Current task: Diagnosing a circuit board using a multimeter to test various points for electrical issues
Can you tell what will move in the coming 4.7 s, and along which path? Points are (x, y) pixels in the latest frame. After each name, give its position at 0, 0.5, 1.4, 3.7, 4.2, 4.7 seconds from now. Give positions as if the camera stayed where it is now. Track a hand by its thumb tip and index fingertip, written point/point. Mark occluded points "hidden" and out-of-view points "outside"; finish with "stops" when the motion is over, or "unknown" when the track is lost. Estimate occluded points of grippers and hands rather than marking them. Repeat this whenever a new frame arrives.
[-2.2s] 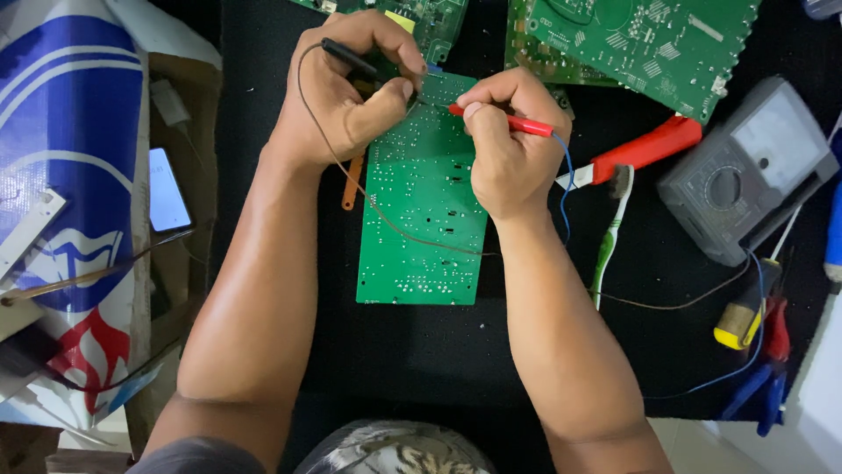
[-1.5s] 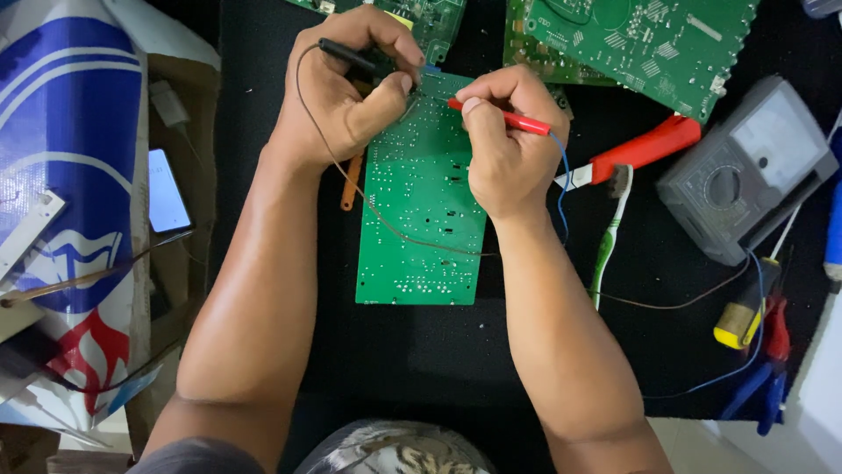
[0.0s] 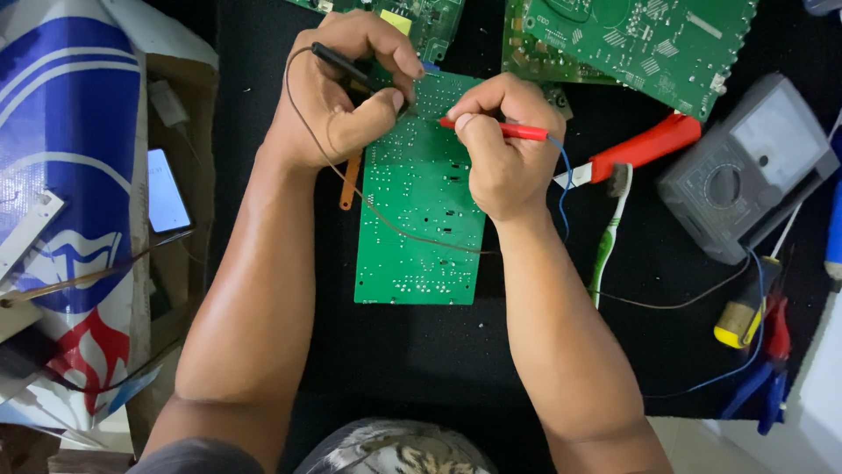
red multimeter probe: (500, 129) (500, 128) (501, 124) hidden (535, 119) (537, 130)
right hand: (468, 118)/(454, 123) (466, 116)/(453, 121) (470, 102)/(456, 116) (494, 196)/(487, 197) (522, 103)/(512, 95) (522, 113)/(512, 107)

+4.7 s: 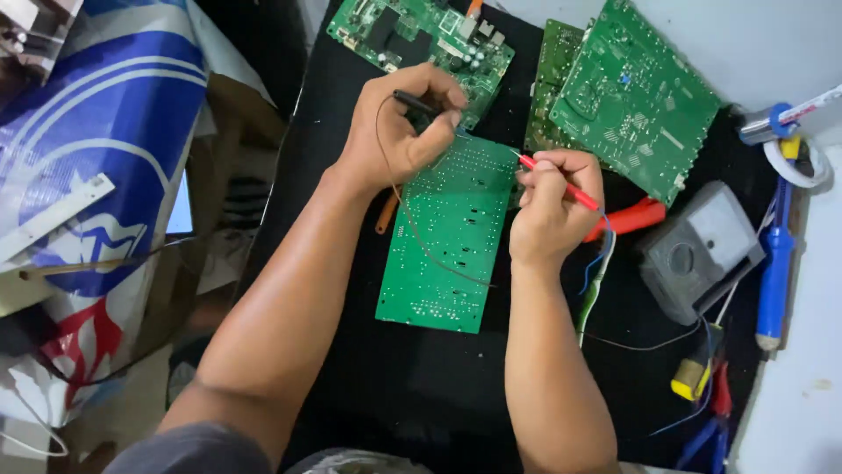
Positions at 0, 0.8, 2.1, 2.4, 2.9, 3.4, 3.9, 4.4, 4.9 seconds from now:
black multimeter probe: (425, 108) (424, 106) (454, 115) (448, 113) (442, 116) stops
red multimeter probe: (559, 183) (558, 186) (557, 178) (550, 182) (532, 187) stops
left hand: (453, 114)/(460, 107) (461, 123)/(462, 109) (489, 131)/(485, 115) (484, 128)/(480, 118) (480, 131)/(476, 123) (479, 129)/(477, 122) (476, 134)/(469, 130) stops
right hand: (549, 167)/(540, 162) (541, 171)/(532, 164) (537, 170)/(537, 157) (534, 168)/(528, 160) (514, 168)/(512, 164) (507, 165)/(506, 164) (511, 166)/(506, 160) stops

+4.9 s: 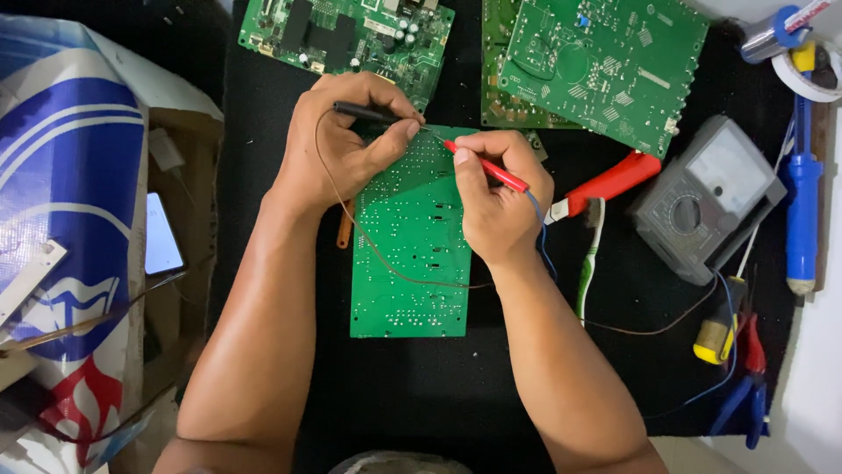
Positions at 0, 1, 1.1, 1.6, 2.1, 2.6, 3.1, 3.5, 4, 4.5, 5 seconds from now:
left hand: (417, 121)/(408, 123) (420, 122)/(410, 123) (419, 123)/(410, 123) (423, 122)/(412, 124) (424, 122)/(414, 123) (427, 127)/(417, 126) stops

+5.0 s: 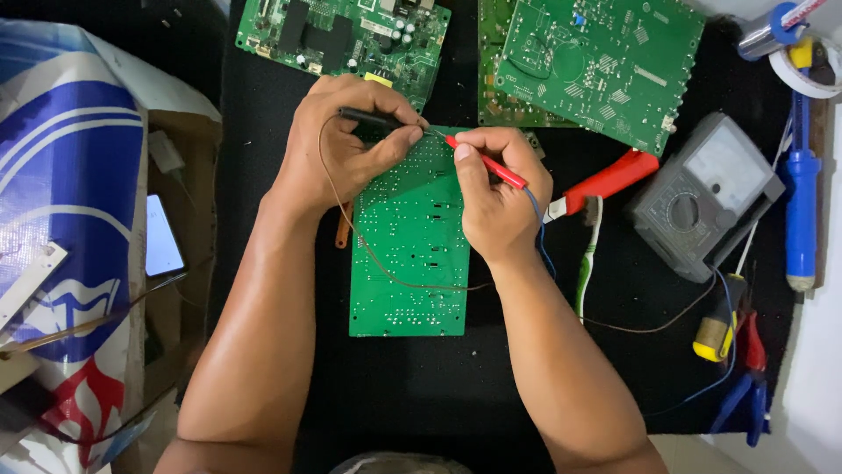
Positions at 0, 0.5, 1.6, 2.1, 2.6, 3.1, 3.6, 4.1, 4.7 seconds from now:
black multimeter probe: (378, 120) (376, 120) (367, 117) (370, 118) (374, 118) (361, 118) (364, 115) (366, 115) (354, 114)
left hand: (421, 131)/(410, 126) (418, 130)/(409, 126) (409, 125)/(406, 127) (412, 125)/(407, 128) (414, 126)/(410, 128) (403, 121)/(400, 120) (410, 122)/(406, 120) (414, 125)/(407, 122) (397, 121)/(399, 118)

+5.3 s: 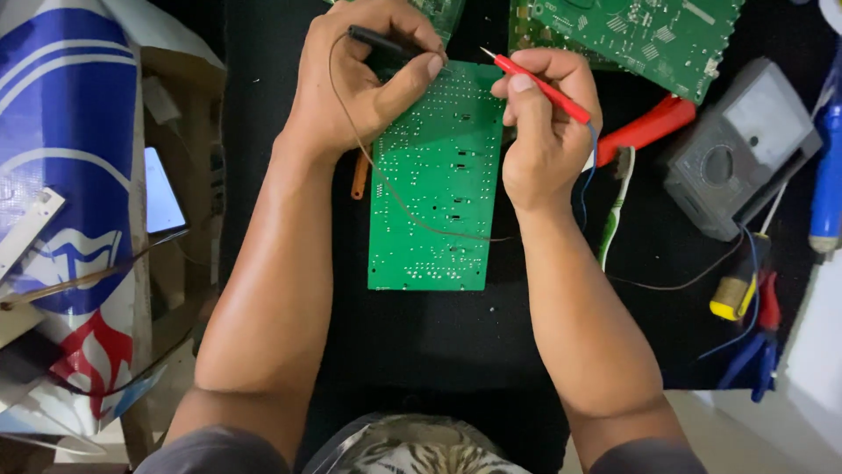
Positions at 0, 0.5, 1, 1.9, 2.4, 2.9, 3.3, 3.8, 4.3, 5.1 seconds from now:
black multimeter probe: (391, 45) (364, 31) (356, 26) hidden hidden (340, 42) (363, 58) (355, 63) (358, 51) (385, 49)
red multimeter probe: (541, 87) (541, 81) (605, 62) (607, 102) (576, 137) (554, 142) (558, 137) (535, 145) (524, 149) (558, 139)
long rectangular green circuit board: (434, 179) (434, 179) (434, 179) (474, 152) (465, 169) (473, 158) (474, 156) (477, 156) (476, 156) (486, 155)
left hand: (436, 53)/(432, 57) (402, 44)/(404, 38) (395, 43)/(393, 43) unknown
right hand: (523, 79)/(517, 66) (550, 67)/(520, 64) (574, 55)/(567, 82) (531, 99)/(574, 79) (559, 115)/(541, 96) (543, 134)/(537, 102) (546, 128)/(534, 113) (514, 135)/(511, 122) (502, 143)/(504, 131) (543, 132)/(543, 116)

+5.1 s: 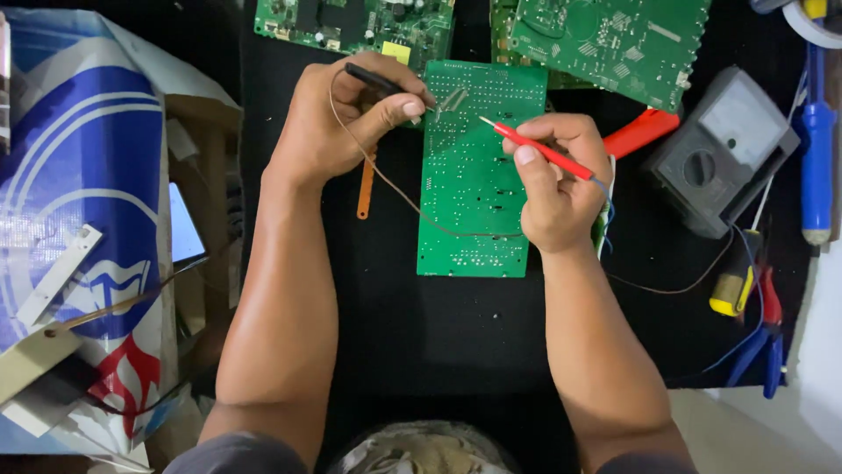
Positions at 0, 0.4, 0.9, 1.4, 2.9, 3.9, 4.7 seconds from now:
red multimeter probe: (542, 150) (522, 157) (493, 164) stops
right hand: (527, 145)/(527, 132) (505, 151)/(505, 141) (473, 160)/(472, 160) stops

